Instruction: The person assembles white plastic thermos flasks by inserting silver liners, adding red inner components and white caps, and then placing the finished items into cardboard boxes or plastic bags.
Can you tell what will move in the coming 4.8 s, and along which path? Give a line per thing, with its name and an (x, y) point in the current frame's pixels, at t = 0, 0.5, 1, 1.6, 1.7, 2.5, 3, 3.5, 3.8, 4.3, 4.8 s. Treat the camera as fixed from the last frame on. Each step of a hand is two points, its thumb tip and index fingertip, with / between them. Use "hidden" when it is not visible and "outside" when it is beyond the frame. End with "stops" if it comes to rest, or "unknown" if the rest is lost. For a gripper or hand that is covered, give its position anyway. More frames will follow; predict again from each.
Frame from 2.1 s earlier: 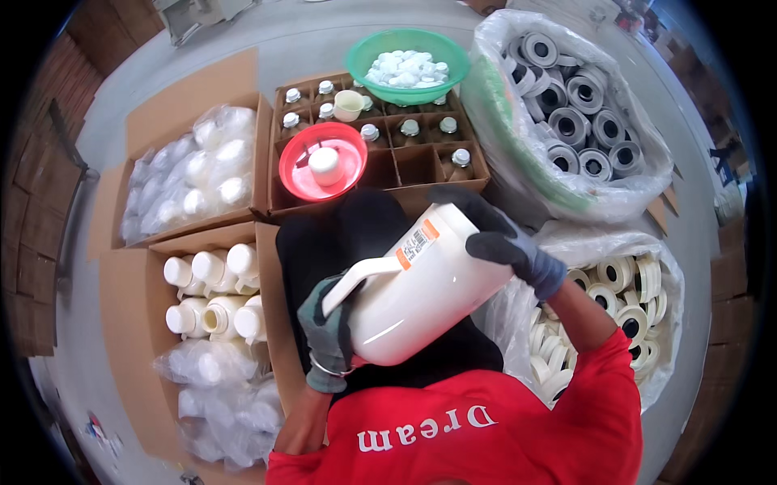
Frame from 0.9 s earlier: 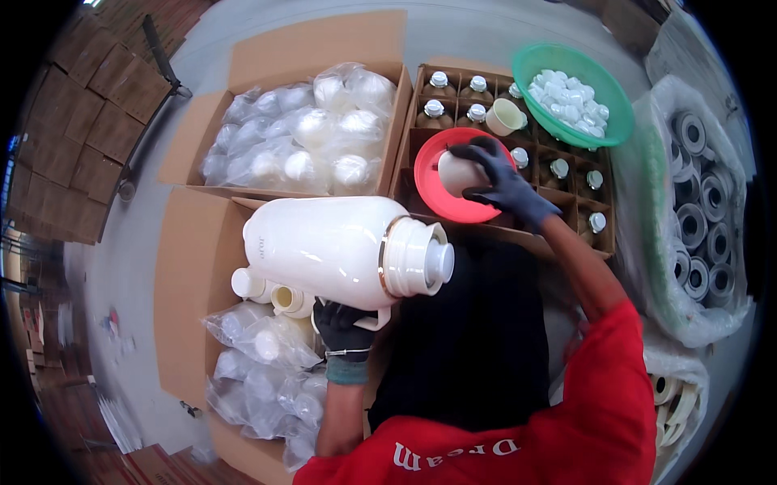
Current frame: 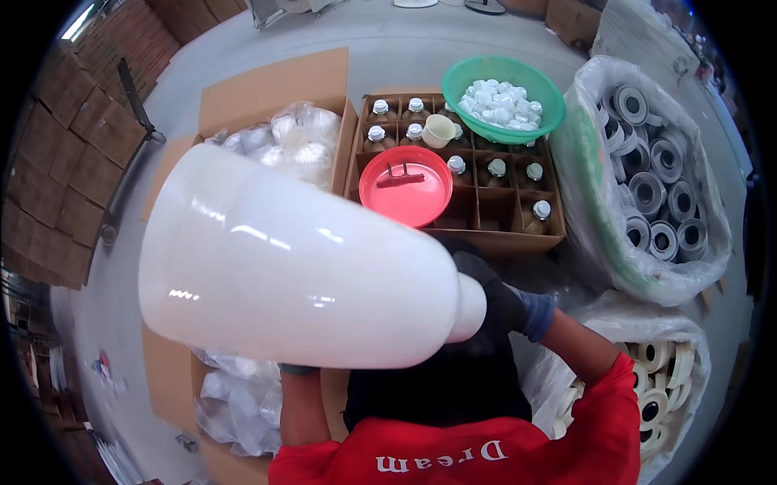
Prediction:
white thermos flask: (303, 269) (314, 250) (410, 344) (445, 361) (450, 364) (436, 337) (437, 375) (434, 365) (434, 365) (429, 365) (438, 365)
white cup cap: (466, 308) (424, 256) hidden hidden hidden hidden (404, 305) (425, 301) (425, 301) (425, 285) (427, 291)
red two-pronged wrench: (399, 178) (399, 178) (399, 178) (501, 237) (511, 306) (487, 177) (423, 188) stops
cream base with black center: (164, 236) (226, 239) (406, 292) (461, 325) (474, 328) (482, 287) hidden hidden hidden hidden hidden
left hand: (330, 305)/(310, 289) (365, 293)/(346, 278) (336, 341)/(346, 328) (381, 351)/(391, 323) (387, 353)/(401, 325) (377, 368)/(382, 316) (433, 427)/(467, 405) (554, 411)/(592, 380) (407, 305)/(423, 253) (475, 291)/(459, 263) (380, 231)/(389, 218)
right hand: (465, 258)/(418, 288) (454, 286)/(449, 241) (409, 187)/(411, 174) (495, 257)/(463, 245) (525, 305)/(484, 297) (463, 196)/(456, 189) (508, 182)/(503, 172) (530, 216)/(526, 216) (542, 213)/(536, 208) (536, 212)/(530, 207) (558, 215)/(556, 219)

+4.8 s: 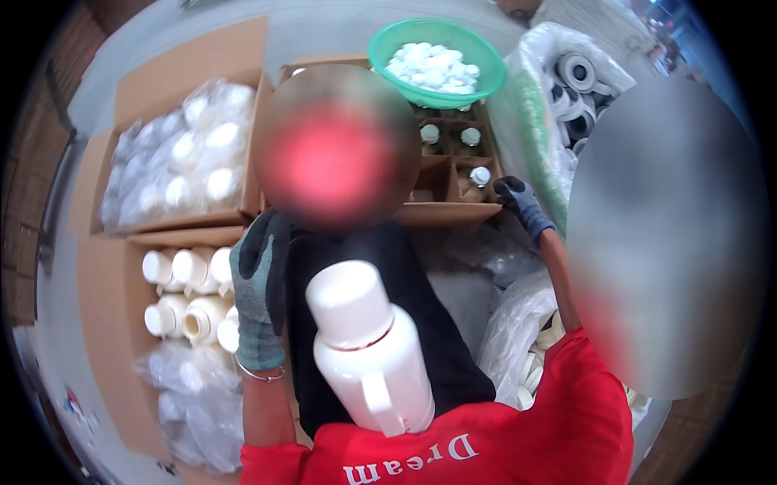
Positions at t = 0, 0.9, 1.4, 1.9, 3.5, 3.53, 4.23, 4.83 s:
white thermos flask: (379, 370) (379, 370) (379, 370) (379, 370) (393, 371) (391, 375) (403, 372) (405, 403)
white cup cap: (348, 303) (348, 303) (348, 303) (348, 303) (366, 317) (367, 323) (369, 336) (235, 417)
clear plastic bag: (483, 249) (483, 249) (496, 266) (477, 239) (352, 313) (352, 316) (393, 348) (407, 412)
left hand: (287, 229)/(297, 212) (342, 194)/(362, 201) (368, 180)/(387, 190) (439, 208)/(435, 163) (307, 391)/(308, 370) (301, 389)/(305, 367) (367, 388)/(337, 370) (355, 378)/(352, 352)
right hand: (494, 183)/(492, 187) (472, 217)/(478, 213) (451, 273)/(456, 266) (490, 198)/(483, 187) (417, 363)/(412, 346) (418, 361)/(413, 343) (428, 417)/(422, 401) (444, 376)/(434, 354)

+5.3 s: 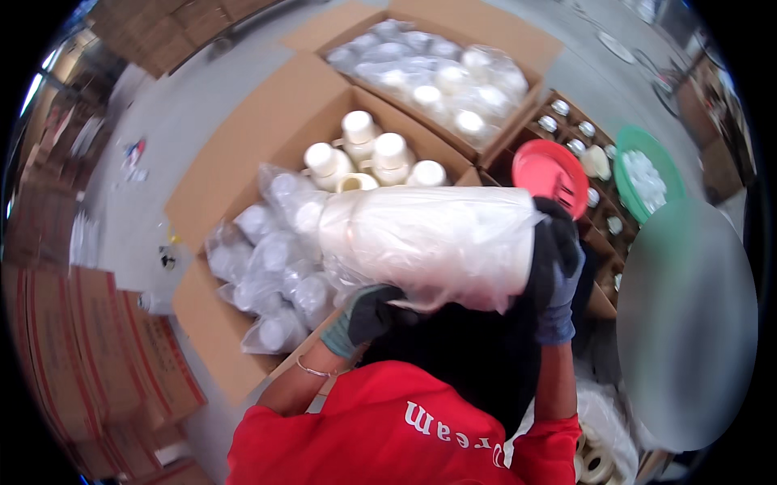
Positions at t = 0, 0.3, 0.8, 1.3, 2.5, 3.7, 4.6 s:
white thermos flask: (427, 245) (312, 255) (345, 269) (357, 247) stops
white cup cap: (330, 226) (242, 241) (334, 264) (351, 238) stops
clear plastic bag: (419, 252) (303, 256) (341, 268) (356, 243) stops
white thermos flask: hidden (388, 232) (388, 232) (395, 219) (570, 236) (509, 319) (509, 319)
white cup cap: hidden (383, 227) (383, 227) (394, 205) (576, 172) (570, 200) (536, 181)
silver glass liner: (614, 281) (614, 281) hidden hidden hidden (665, 254) (585, 174)
left hand: (395, 310)/(405, 297) (274, 293)/(283, 285) (315, 279)/(311, 264) (399, 224)/(389, 182) (458, 292)/(470, 225) (577, 184)/(584, 186) (496, 85)/(505, 76)
right hand: (538, 231)/(535, 219) (512, 277)/(506, 270) (506, 275)/(502, 267) (489, 269)/(492, 251) (630, 234)/(627, 206) (652, 251)/(676, 238) (597, 257)/(611, 237)

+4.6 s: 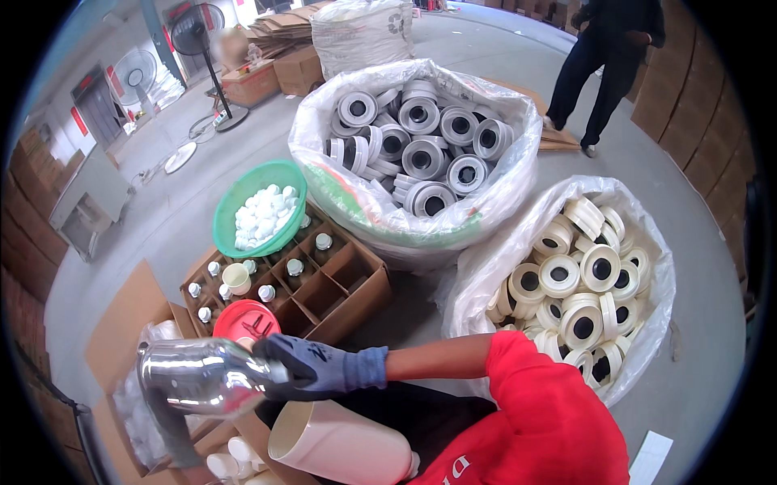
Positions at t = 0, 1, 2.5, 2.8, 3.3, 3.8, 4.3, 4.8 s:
white thermos flask: (344, 444) (301, 472) (274, 383) (296, 429) (348, 442) stops
silver glass liner: (206, 376) (302, 454) (277, 369) (229, 416) (313, 417) (310, 429) stops
cream base with black center: hidden hidden hidden hidden (561, 276) (388, 332) (209, 342) (203, 355)
left hand: (156, 390)/(151, 371) (304, 474)/(286, 469) (252, 432)/(238, 420) (243, 434)/(234, 401) (301, 436)/(303, 408) (277, 383)/(255, 338) (175, 376)/(197, 333) (174, 394)/(194, 346)
right hand: (271, 387)/(259, 359) outside/(217, 457) (283, 375)/(257, 297) (375, 451)/(365, 423) (542, 298)/(544, 270) (428, 317)/(392, 277) (240, 354)/(197, 369) (243, 373)/(200, 350)

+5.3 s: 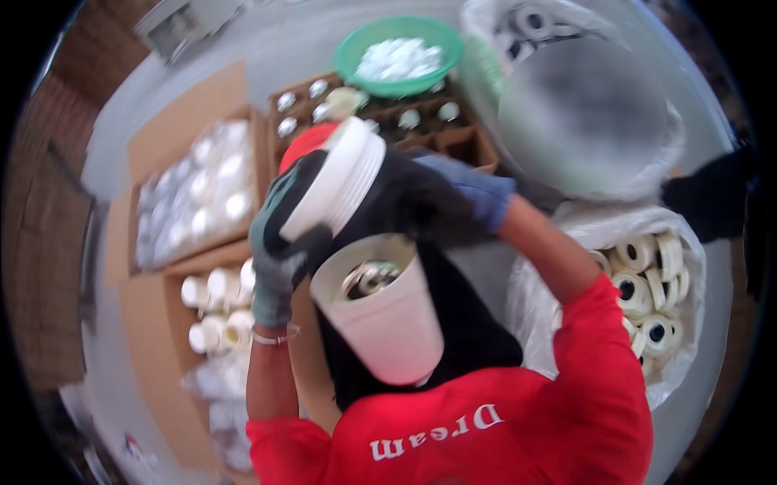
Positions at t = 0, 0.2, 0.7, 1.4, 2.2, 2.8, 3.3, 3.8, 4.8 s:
white thermos flask: (382, 313) (382, 313) (388, 333) (444, 348) (444, 341) (454, 285) (456, 280) (437, 276) (421, 317)
cream base with black center: (336, 182) (341, 253) (360, 285) (511, 319) (500, 302) (517, 265) (511, 258) (500, 249) (438, 260)
left hand: (317, 230)/(298, 186) (331, 291)/(330, 238) (361, 339)/(356, 272) (391, 328)/(397, 320) (383, 316)/(397, 294) (384, 309)/(399, 286) (383, 309)/(400, 285) (353, 304)/(361, 281) (377, 334)/(378, 314)
right hand: (385, 189)/(379, 206) (397, 175)/(386, 182) (355, 244)/(340, 251) (493, 309)/(488, 278) (481, 284)/(455, 256) (499, 220)/(471, 213) (471, 226)/(463, 194) (472, 230)/(446, 198) (444, 335)/(386, 272)

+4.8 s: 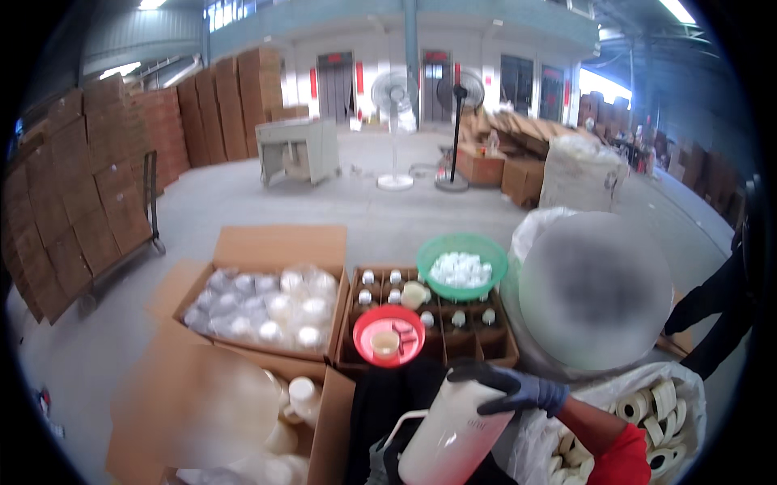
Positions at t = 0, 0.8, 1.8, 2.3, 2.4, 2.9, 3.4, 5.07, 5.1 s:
white thermos flask: (452, 434) (366, 453) (350, 361) (341, 376) (337, 373) (363, 416) (419, 447) (417, 424) (411, 430)
white cup cap: (385, 344) (384, 347) (442, 394) (429, 384) (428, 389) hidden hidden (352, 378) (371, 394)
cream base with black center: (477, 386) (336, 420) (279, 335) (277, 361) (271, 355) (332, 376) (423, 425) (448, 468) (427, 476)
left hand: (414, 442)/(419, 429) (342, 469)/(327, 450) (325, 387)/(349, 391) (325, 408)/(333, 408) (324, 406)/(339, 405) (334, 443)/(328, 426) (362, 456)/(364, 429) (418, 465)/(430, 453) (417, 471)/(427, 459)
right hand: (478, 416)/(453, 377) (401, 338)/(399, 327) (450, 332)/(437, 333) (446, 363)/(437, 345) (459, 370)/(445, 371) (418, 329)/(424, 331) (409, 326)/(403, 323) (411, 320)/(409, 326) (409, 322)/(407, 329)

